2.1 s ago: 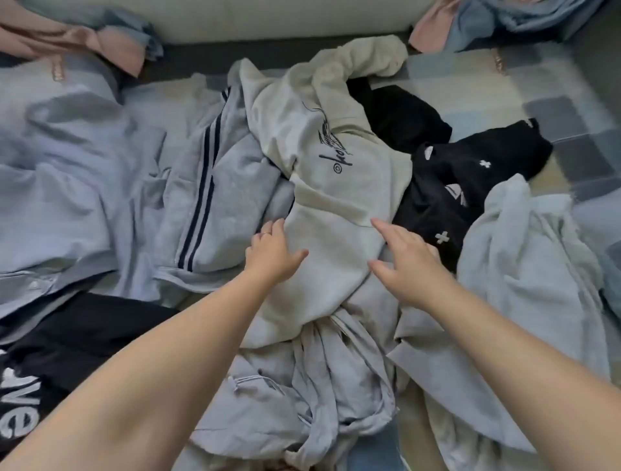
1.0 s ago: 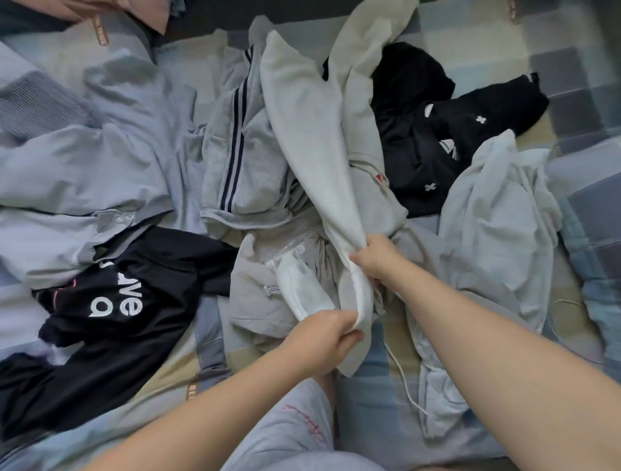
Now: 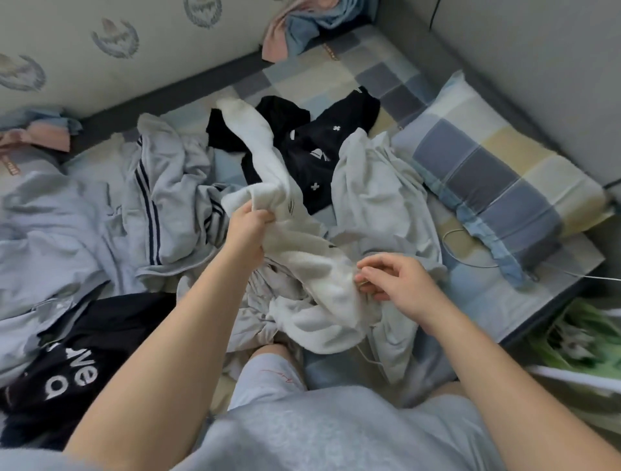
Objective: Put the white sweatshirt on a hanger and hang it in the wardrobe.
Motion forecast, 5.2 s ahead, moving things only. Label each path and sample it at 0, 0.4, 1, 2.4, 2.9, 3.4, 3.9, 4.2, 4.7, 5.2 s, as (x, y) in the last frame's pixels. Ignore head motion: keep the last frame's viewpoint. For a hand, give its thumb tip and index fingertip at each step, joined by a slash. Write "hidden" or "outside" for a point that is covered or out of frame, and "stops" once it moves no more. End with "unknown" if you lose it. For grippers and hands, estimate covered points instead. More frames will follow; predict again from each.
white sweatshirt: (296, 248) (385, 363) outside hidden outside hidden outside outside outside outside
left hand: (271, 223)/(279, 206) (311, 338)/(358, 342) outside unknown
right hand: (363, 272)/(357, 271) (418, 275)/(410, 257) outside outside unknown

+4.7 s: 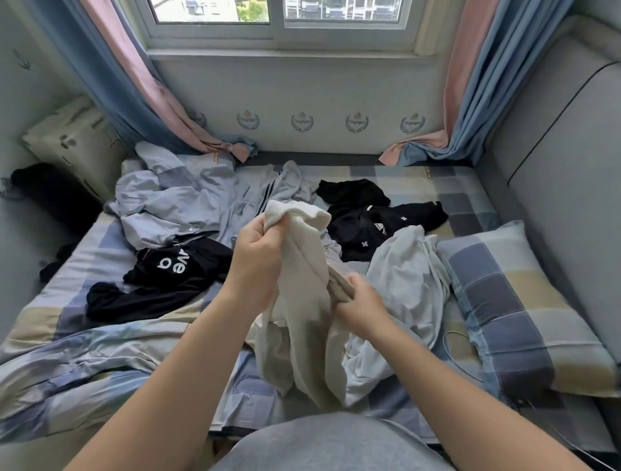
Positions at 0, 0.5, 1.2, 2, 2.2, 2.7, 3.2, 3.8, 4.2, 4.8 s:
white sweatshirt: (303, 306) (332, 323) (317, 318) (343, 316) (371, 326) (341, 319) (321, 315) (363, 297) (359, 296) (339, 314)
left hand: (284, 213)/(305, 218) (364, 317)/(349, 295) (319, 224)/(323, 235) (312, 254)/(292, 228) (369, 306)/(352, 288) (325, 268)/(329, 261) (315, 246)/(298, 231) (340, 260)/(323, 250) (346, 302)/(331, 269) (307, 250)/(315, 245)
right hand: (337, 304)/(335, 292) (362, 244)/(357, 244) (317, 305)/(319, 295) (369, 276)/(379, 283) (364, 243)/(365, 253) (358, 248)/(358, 235) (352, 278)/(360, 295) (389, 221)/(369, 237) (399, 215)/(375, 221) (387, 248)/(386, 242)

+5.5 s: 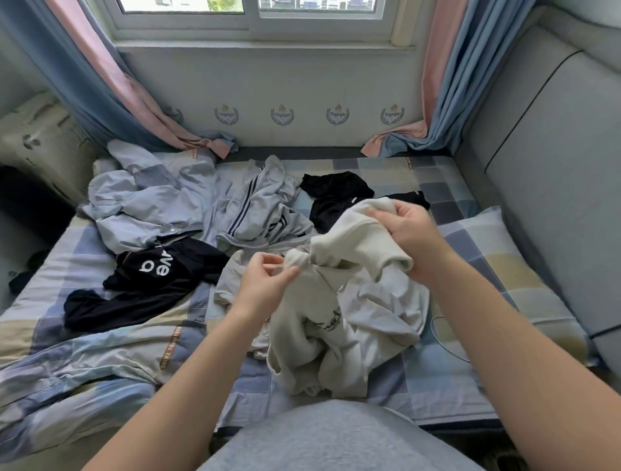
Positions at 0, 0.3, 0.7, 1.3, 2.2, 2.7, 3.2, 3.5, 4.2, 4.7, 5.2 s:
white sweatshirt: (330, 296) (345, 280) (343, 291) (327, 307) (333, 309) (308, 305) (335, 308) (354, 311) (311, 319) (298, 337) (260, 410)
left hand: (299, 264)/(284, 261) (353, 283)/(333, 250) (337, 262)/(340, 275) (316, 210)/(327, 219) (322, 279)/(312, 297) (287, 230)/(296, 238) (350, 278)/(322, 249) (312, 260)/(317, 269) (250, 230)/(259, 250) (293, 255)/(276, 264) (244, 327)/(249, 339)
right hand: (366, 211)/(358, 214) (369, 171)/(365, 179) (391, 172)/(375, 177) (330, 263)/(348, 231) (366, 224)/(377, 210) (318, 321)/(320, 302) (334, 230)/(346, 243) (337, 252)/(346, 251) (392, 290)/(372, 285) (336, 343)/(346, 328) outside

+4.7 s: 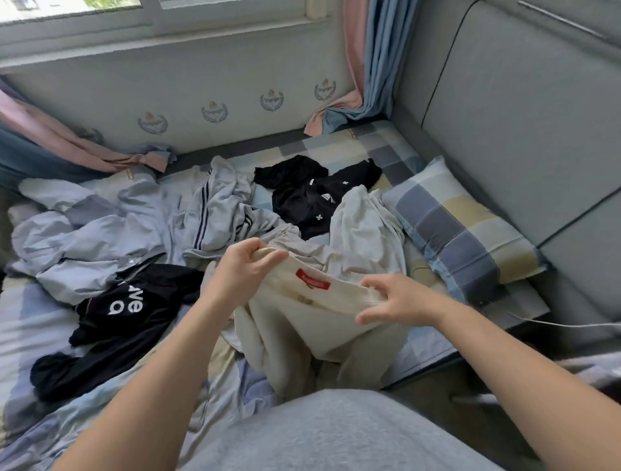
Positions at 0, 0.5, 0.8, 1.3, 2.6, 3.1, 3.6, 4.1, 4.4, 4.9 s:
white sweatshirt: (315, 325) (301, 404) outside hidden hidden hidden hidden hidden hidden hidden
left hand: (287, 249)/(272, 263) (256, 334)/(265, 343) (287, 451)/(274, 455) unknown
right hand: (352, 319)/(355, 303) (418, 449)/(412, 448) outside unknown

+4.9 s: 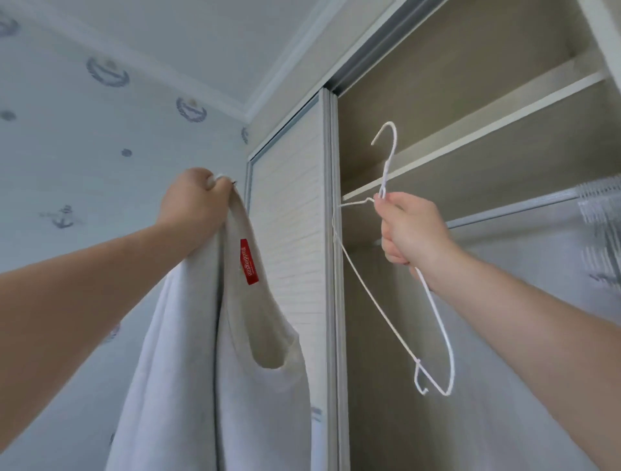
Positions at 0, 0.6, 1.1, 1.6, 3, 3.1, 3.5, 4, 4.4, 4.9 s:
white wire hanger: (390, 272) outside hidden hidden hidden hidden hidden hidden hidden hidden
left hand: (219, 178)/(212, 200) outside unknown
right hand: (379, 199)/(369, 204) outside unknown

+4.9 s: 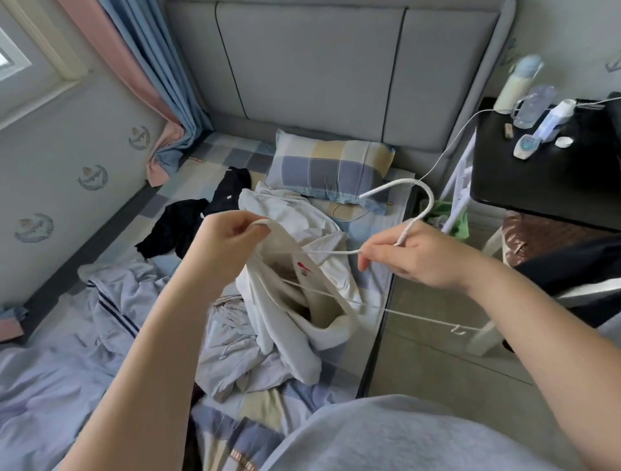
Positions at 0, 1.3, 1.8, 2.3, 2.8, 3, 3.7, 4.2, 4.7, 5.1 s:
white sweatshirt: (294, 301) (293, 282) (289, 303) (283, 285) (268, 300) (273, 302) (330, 295) (322, 303) (303, 308) (296, 306)
white wire hanger: (383, 277) (345, 245) (302, 237) (286, 203) (248, 243) (257, 251) (330, 245) (352, 231) (336, 257) (309, 231)
left hand: (270, 223)/(278, 231) (283, 237)/(282, 238) (289, 236)/(263, 257) (270, 213)/(246, 243) (221, 234)/(195, 262) (240, 248)/(204, 270) (259, 247)/(260, 259) (247, 248)/(257, 247) (276, 240)/(284, 247) (265, 237)/(278, 239)
right hand: (364, 247)/(361, 272) (362, 223)/(349, 231) (376, 215)/(371, 213) (308, 294)/(306, 272) (377, 255)/(386, 260) (379, 233)/(390, 242) (344, 222)/(365, 229) (358, 204)/(386, 220) (341, 230)/(354, 251) (341, 271)/(335, 245)

